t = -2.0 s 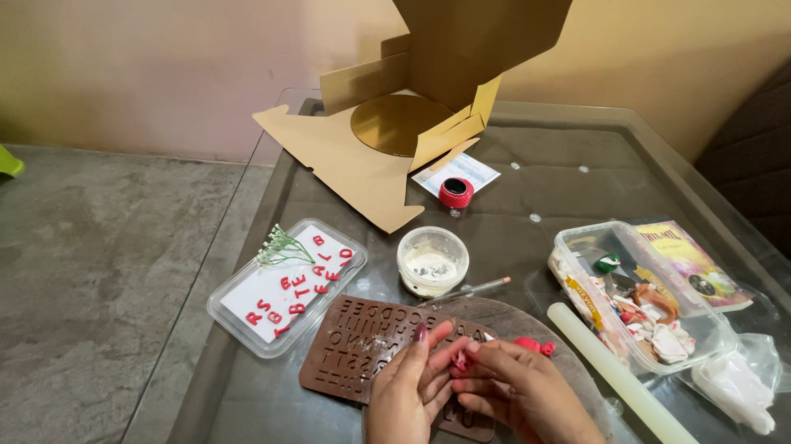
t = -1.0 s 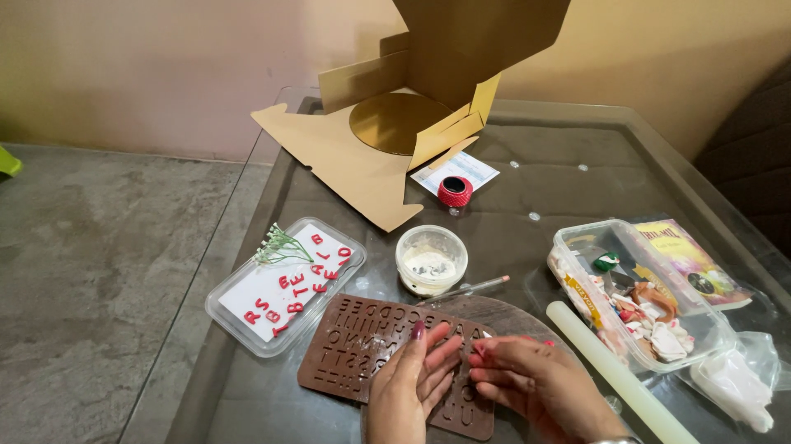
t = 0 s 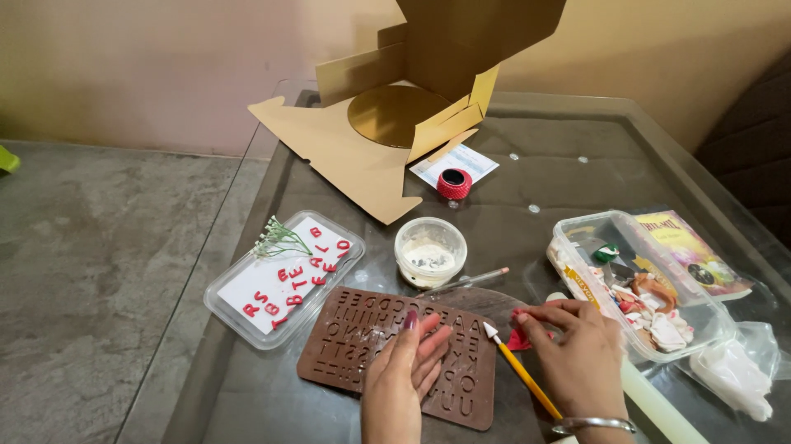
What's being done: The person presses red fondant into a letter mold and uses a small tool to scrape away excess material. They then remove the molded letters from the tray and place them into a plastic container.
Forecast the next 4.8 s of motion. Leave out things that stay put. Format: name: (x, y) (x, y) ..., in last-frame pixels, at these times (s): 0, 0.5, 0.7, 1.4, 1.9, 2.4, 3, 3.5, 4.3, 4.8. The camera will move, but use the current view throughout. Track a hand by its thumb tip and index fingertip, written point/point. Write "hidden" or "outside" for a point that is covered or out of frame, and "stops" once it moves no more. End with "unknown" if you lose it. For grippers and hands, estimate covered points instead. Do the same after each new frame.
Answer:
brown silicone alphabet mold: (397, 358) (397, 358) (397, 358) (397, 358) (397, 358) (397, 358) (390, 373) (378, 394) (380, 385) (380, 385)
small red fondant letter: (519, 317) (499, 322) (497, 321) hidden hidden (500, 334) (500, 334) (500, 334) (471, 336) (469, 331)
round gray work board: (487, 376) (487, 376) (487, 376) (487, 376) (487, 376) (487, 376) (481, 389) (471, 408) (473, 397) (473, 397)
left hand: (405, 316)/(432, 320) (409, 322)/(431, 325) (408, 322)/(431, 326) (410, 321)/(435, 331) (413, 324)/(438, 334) (415, 327)/(434, 335) (429, 348)/(436, 364) (423, 358)/(416, 360) (439, 355)/(435, 349) (442, 359)/(437, 354)
right hand: (525, 321)/(532, 313) (512, 324)/(517, 311) (500, 326)/(504, 305) (498, 331)/(502, 316) (511, 314)/(516, 299) (527, 308)/(531, 293) (530, 322)/(509, 307) (512, 355)/(520, 334) (481, 355)/(482, 324) (479, 342)/(474, 319)

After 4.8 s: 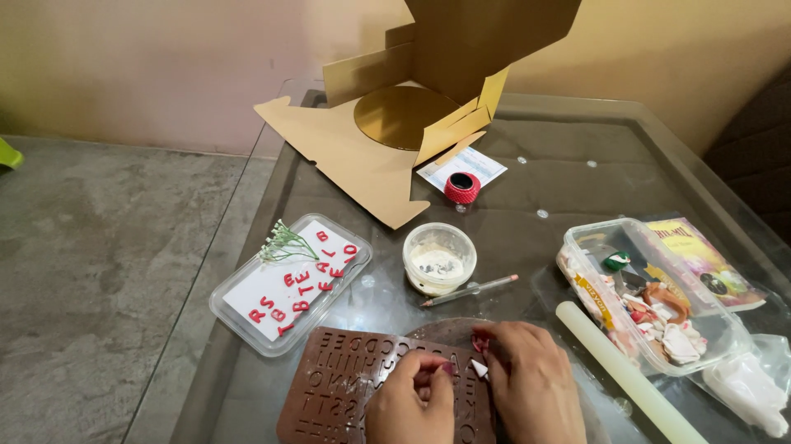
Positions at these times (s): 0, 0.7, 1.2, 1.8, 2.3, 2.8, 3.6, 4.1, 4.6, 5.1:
brown silicone alphabet mold: (387, 395) (387, 395) (387, 395) (387, 395) (387, 395) (387, 395) (387, 395) (385, 395) (424, 388) (436, 377)
yellow modeling tool with white tip: (487, 375) (487, 375) (516, 408) (571, 366) (543, 383) (531, 377) (567, 364) (501, 381) (532, 359) (536, 367)
red fondant lump: (530, 372) (530, 372) (530, 372) (512, 373) (478, 372) (486, 367) (522, 367) (537, 359) stops
small pinch of red fondant: hidden hidden hidden hidden hidden hidden (389, 343) (381, 338) (354, 332) (438, 353)
left hand: (448, 368)/(443, 363) (448, 377)/(446, 371) (438, 359)/(434, 350) (439, 358)/(434, 350) (481, 375)/(490, 379) (464, 355)/(485, 368) (388, 342)/(391, 323) (388, 333)/(380, 335) (356, 336)/(358, 313) (437, 357)/(443, 338)
right hand: (487, 351)/(482, 327) (478, 345)/(478, 329) (489, 376)/(498, 357) (527, 368)/(537, 348) (496, 394)/(476, 357) (483, 383)/(478, 348) (523, 353)/(533, 354) (462, 415)/(498, 362) (488, 363)/(514, 343) (484, 381)/(477, 338)

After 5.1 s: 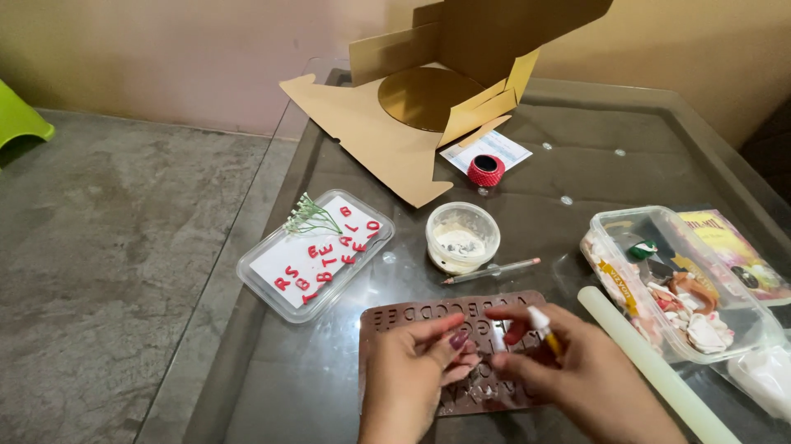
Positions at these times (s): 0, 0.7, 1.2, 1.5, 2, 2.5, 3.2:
yellow modeling tool with white tip: (557, 349) (541, 378) (529, 369) (527, 357) (554, 388) (535, 389) (526, 386)
small pinch of red fondant: (456, 333) (495, 384) (485, 390) (486, 382) (490, 393) (485, 386) (484, 383)
left hand: (456, 336)/(462, 319) (445, 359)/(454, 343) (458, 367)/(459, 345) (474, 380)/(459, 348) (481, 375)/(459, 338) (459, 353)/(455, 336) (476, 398)/(467, 326)
right hand: (504, 361)/(496, 320) (510, 388)/(491, 373) (490, 398)/(497, 367) (484, 394)/(510, 334) (522, 393)/(513, 384) (503, 394)/(514, 380) (495, 384)/(506, 361)

